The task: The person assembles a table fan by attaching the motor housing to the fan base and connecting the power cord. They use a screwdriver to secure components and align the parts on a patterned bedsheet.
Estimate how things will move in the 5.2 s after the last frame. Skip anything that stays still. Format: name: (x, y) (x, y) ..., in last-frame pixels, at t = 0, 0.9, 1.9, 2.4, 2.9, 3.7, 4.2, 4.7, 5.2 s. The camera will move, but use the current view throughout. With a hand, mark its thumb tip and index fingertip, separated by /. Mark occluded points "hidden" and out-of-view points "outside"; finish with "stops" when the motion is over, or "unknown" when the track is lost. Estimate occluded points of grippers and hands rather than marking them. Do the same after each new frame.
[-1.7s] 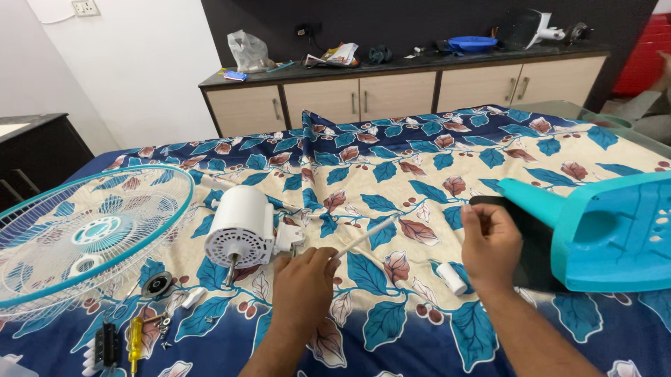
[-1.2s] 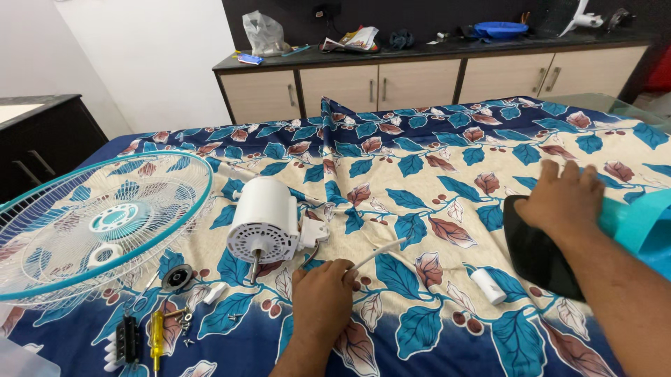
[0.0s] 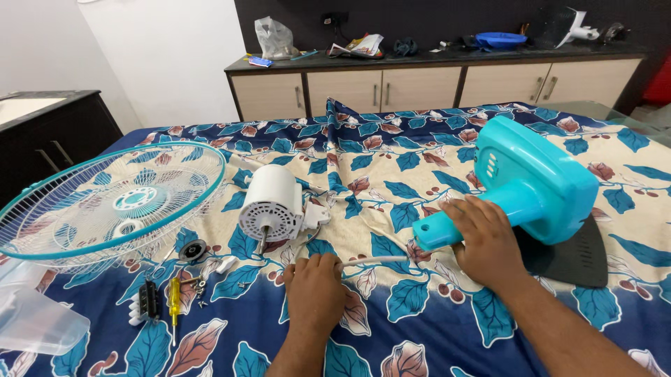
teal fan base with neck: (514, 197) (493, 203) (491, 209) (482, 218) (485, 217) (480, 220) (485, 216) (496, 210) (493, 209)
white power cord: (367, 260) (363, 257) (373, 263) (368, 268) (376, 274) (372, 279) (365, 272) (382, 270) (382, 269)
left hand: (339, 263)/(336, 265) (349, 264)/(338, 267) (365, 270)/(363, 268) (369, 268)/(360, 277) (377, 277)/(372, 275) (379, 279)/(370, 277) (369, 275)/(367, 268) stops
right hand: (453, 237)/(444, 207) (425, 255)/(422, 226) (418, 259)/(417, 229) (408, 269)/(405, 240) (410, 269)/(408, 238) (409, 272)/(406, 246) (413, 264)/(411, 237) (407, 273)/(401, 241) (399, 262)/(402, 281)

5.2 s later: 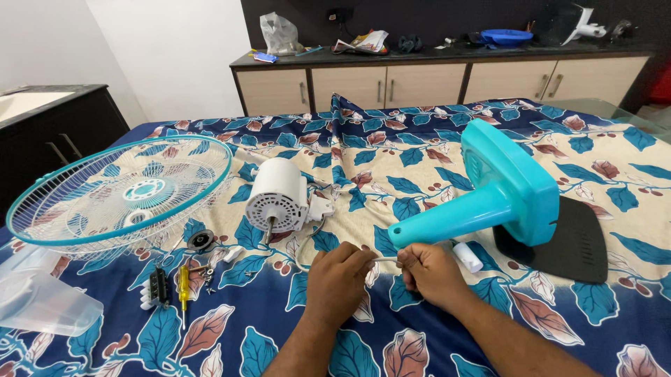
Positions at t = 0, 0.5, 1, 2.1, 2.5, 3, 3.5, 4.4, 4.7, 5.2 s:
teal fan base with neck: (493, 199) (493, 199) (493, 199) (493, 199) (493, 199) (493, 199) (493, 199) (496, 199) (480, 203) (477, 204)
white power cord: (385, 259) (383, 258) (387, 258) (377, 256) (379, 259) (377, 259) (389, 263) (299, 263) stops
left hand: (374, 264)/(374, 256) (372, 262)/(371, 258) (376, 261)/(373, 258) (360, 260)/(360, 257) (365, 263)/(368, 254) (366, 263)/(366, 253) (381, 267)/(382, 264) (380, 266)/(379, 264) (386, 265)/(377, 258) (380, 261)/(374, 260)
right hand: (401, 252)/(404, 271) (396, 259)/(397, 257) (404, 252)/(407, 272) (395, 262)/(395, 253) (394, 265)/(396, 261) (397, 261)/(392, 263) (399, 263)/(398, 262) (423, 248)/(414, 216) (408, 251)/(414, 216) (405, 257)/(409, 224)

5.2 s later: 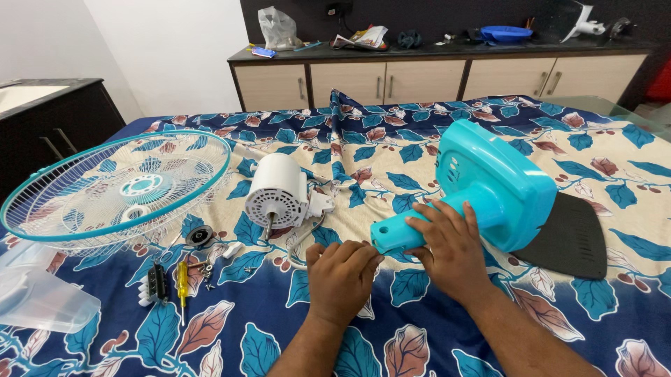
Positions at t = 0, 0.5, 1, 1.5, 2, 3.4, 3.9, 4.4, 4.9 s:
white power cord: (296, 254) (296, 255) (364, 273) (364, 259) (358, 257) (365, 253) (362, 259) (371, 257) (365, 261)
left hand: (381, 257)/(375, 255) (382, 261)/(378, 259) (379, 258)/(378, 255) (382, 260)/(363, 244) (370, 261)/(356, 238) (365, 258)/(367, 249) (369, 260)/(364, 257) (372, 261)/(374, 254) (373, 258)/(370, 256)

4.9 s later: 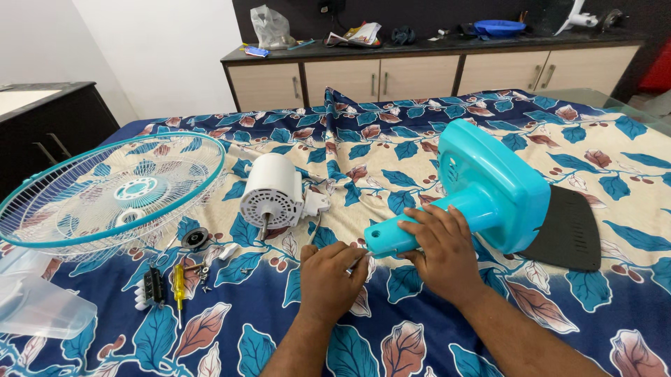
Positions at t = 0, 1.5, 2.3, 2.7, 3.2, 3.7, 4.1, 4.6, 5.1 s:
teal fan base with neck: (477, 202) (435, 158) (435, 171) (437, 173) (439, 177) (439, 162) (407, 152) (415, 161) (458, 182)
white power cord: (360, 260) (366, 225) (339, 243) (334, 240) (335, 240) (366, 230) (370, 241) (337, 251) (364, 249)
left hand: (368, 257)/(364, 254) (358, 230)/(357, 237) (352, 237)/(349, 248) (350, 234)/(346, 249) (350, 232)/(347, 244) (361, 232)/(362, 239) (383, 227)/(376, 240) (349, 238)/(342, 239) (364, 269)/(352, 255)
right hand: (398, 256)/(402, 223) (393, 231)/(374, 194) (369, 242)/(360, 207) (362, 240)/(356, 207) (362, 239)/(355, 205) (381, 236)/(368, 202) (381, 222)/(366, 202) (368, 226)/(356, 203) (387, 236)/(373, 211)

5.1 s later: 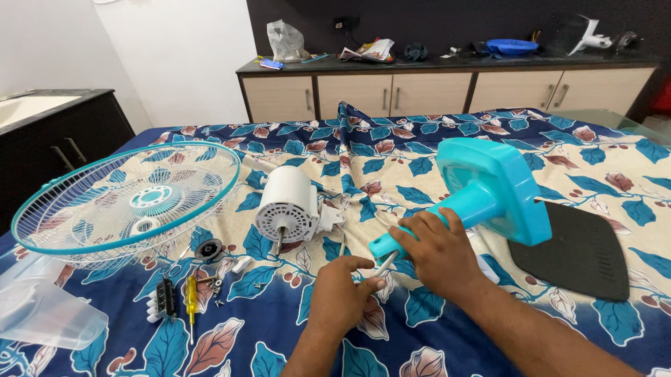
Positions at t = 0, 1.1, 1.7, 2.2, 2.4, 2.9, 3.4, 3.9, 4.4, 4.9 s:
teal fan base with neck: (477, 201) (483, 224) (484, 225) (458, 224) (469, 225) (442, 240) (432, 228) (434, 218) stops
white power cord: (382, 267) (361, 267) (357, 268) (349, 234) (351, 236) (476, 248) (484, 253) (490, 237) (488, 235) (484, 226)
left hand: (382, 288)/(369, 273) (367, 277)/(356, 242) (361, 272)/(368, 241) (371, 270)/(367, 238) (365, 266)/(364, 239) (366, 268)/(365, 223) (349, 264)/(350, 227) (340, 256)/(333, 250) (341, 256)/(334, 253) (377, 259)/(374, 249)
right hand: (405, 254)/(392, 228) (399, 268)/(394, 244) (396, 275)/(388, 243) (469, 244)/(488, 233) (534, 205)/(534, 200) (466, 256)/(467, 241) (483, 244)/(496, 241) (520, 231)/(540, 228) (515, 233)/(517, 233) (515, 232)/(511, 237)

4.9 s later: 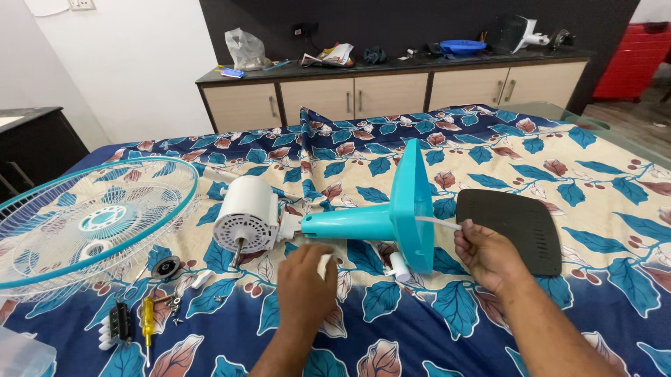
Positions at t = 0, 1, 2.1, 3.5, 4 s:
white power cord: (438, 221) (422, 223) (424, 227) (425, 230) (427, 234)
left hand: (333, 262)/(330, 253) (433, 220)/(447, 213) (422, 223)/(437, 218) (435, 228)/(444, 223) (437, 235)/(449, 228)
right hand: (466, 224)/(463, 229) (469, 241)/(468, 236) (464, 240)/(477, 257) (454, 236)/(443, 251) (456, 245)/(445, 254)

